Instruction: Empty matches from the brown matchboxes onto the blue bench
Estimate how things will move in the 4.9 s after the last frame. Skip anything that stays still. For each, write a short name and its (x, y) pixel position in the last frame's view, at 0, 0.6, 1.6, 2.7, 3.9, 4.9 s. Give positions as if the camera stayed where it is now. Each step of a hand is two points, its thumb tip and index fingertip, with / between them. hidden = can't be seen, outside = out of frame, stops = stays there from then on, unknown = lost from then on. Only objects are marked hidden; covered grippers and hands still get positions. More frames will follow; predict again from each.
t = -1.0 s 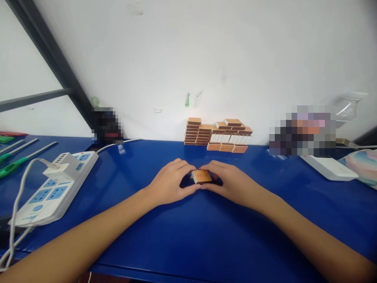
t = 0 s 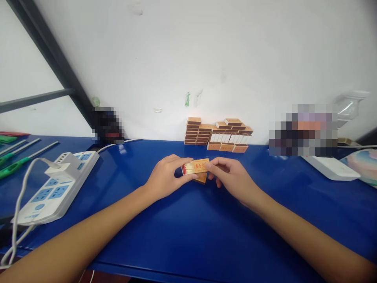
brown matchbox sleeve: (201, 166) (223, 161) hidden (246, 159) stops
brown matchbox sleeve: (201, 178) (201, 178) (195, 167) (223, 160) (253, 155) (253, 155)
white matchbox tray: (188, 168) (179, 166) hidden hidden (183, 177) (188, 154)
white matchbox tray: hidden hidden (186, 171) (192, 178) (187, 174) (187, 174)
bunch of red-tipped matches: (188, 168) (179, 166) hidden hidden (182, 177) (187, 154)
left hand: (197, 176)/(194, 161) (185, 171)/(185, 160) (199, 177)/(195, 163) (196, 187)/(196, 162) (195, 190)/(193, 169) (182, 154)/(181, 152)
right hand: (203, 163)/(207, 172) (225, 156)/(234, 164) (203, 164)/(202, 167) (223, 171)/(216, 154) (209, 176)/(206, 164) (189, 158)/(192, 150)

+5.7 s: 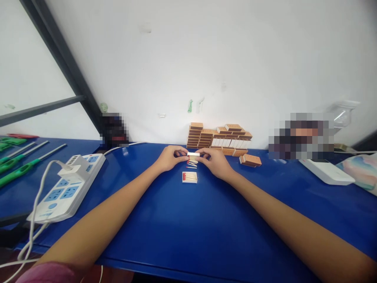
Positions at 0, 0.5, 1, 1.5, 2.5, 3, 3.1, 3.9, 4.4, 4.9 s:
white matchbox tray: (193, 155) (194, 154) (226, 172) stops
white matchbox tray: (190, 177) (190, 177) (191, 178) (193, 161) (193, 159) (224, 145) (228, 147) (230, 159) (226, 166) (226, 163)
left hand: (190, 158)/(189, 154) (189, 157)/(189, 150) (188, 184)/(186, 177) (190, 167)/(190, 158) (194, 172)/(186, 159) (193, 173)/(186, 169) (192, 173)/(187, 168) (195, 170)/(193, 170) (194, 169)/(191, 162) (195, 174)/(191, 167)
right hand: (196, 157)/(195, 156) (197, 155)/(196, 152) (224, 160)/(228, 164) (196, 158)/(196, 163) (200, 162)/(197, 160) (232, 147)/(233, 149) (236, 146)/(237, 150) (237, 155)/(247, 164) (218, 173)/(222, 161) (200, 136)/(199, 129)

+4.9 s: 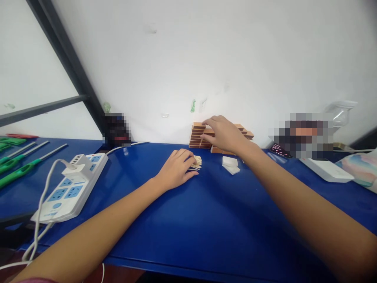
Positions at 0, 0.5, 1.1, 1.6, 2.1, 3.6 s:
brown matchbox sleeve: (199, 124) (201, 125) (202, 162) (202, 165) (213, 160) (229, 150)
white matchbox tray: hidden hidden hidden (191, 167) (198, 164) (193, 157)
bunch of red-tipped matches: (196, 163) (194, 163) hidden hidden hidden (202, 175)
left hand: (199, 173)/(195, 166) (197, 169)/(194, 162) (204, 170)/(199, 160) (204, 172)/(202, 160) (205, 172)/(200, 160) (194, 153)/(190, 164)
right hand: (203, 136)/(202, 128) (198, 132)/(201, 124) (207, 169)/(209, 155) (207, 167)/(205, 167) (216, 156)/(218, 164) (233, 147)/(236, 150)

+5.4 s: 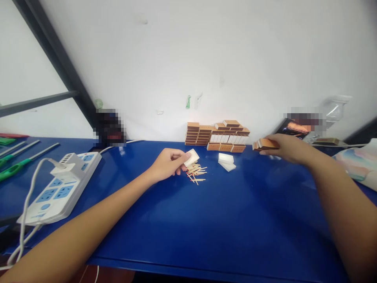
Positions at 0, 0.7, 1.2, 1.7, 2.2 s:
brown matchbox sleeve: (261, 147) (250, 143) (249, 143) (248, 144) hidden
brown matchbox sleeve: (268, 144) (251, 139) stops
brown matchbox sleeve: (269, 141) (253, 134) hidden hidden hidden
right hand: (257, 152)/(264, 148) (249, 145)/(248, 137) (246, 140)/(249, 140) (221, 165)/(217, 157) (225, 164)/(227, 152)

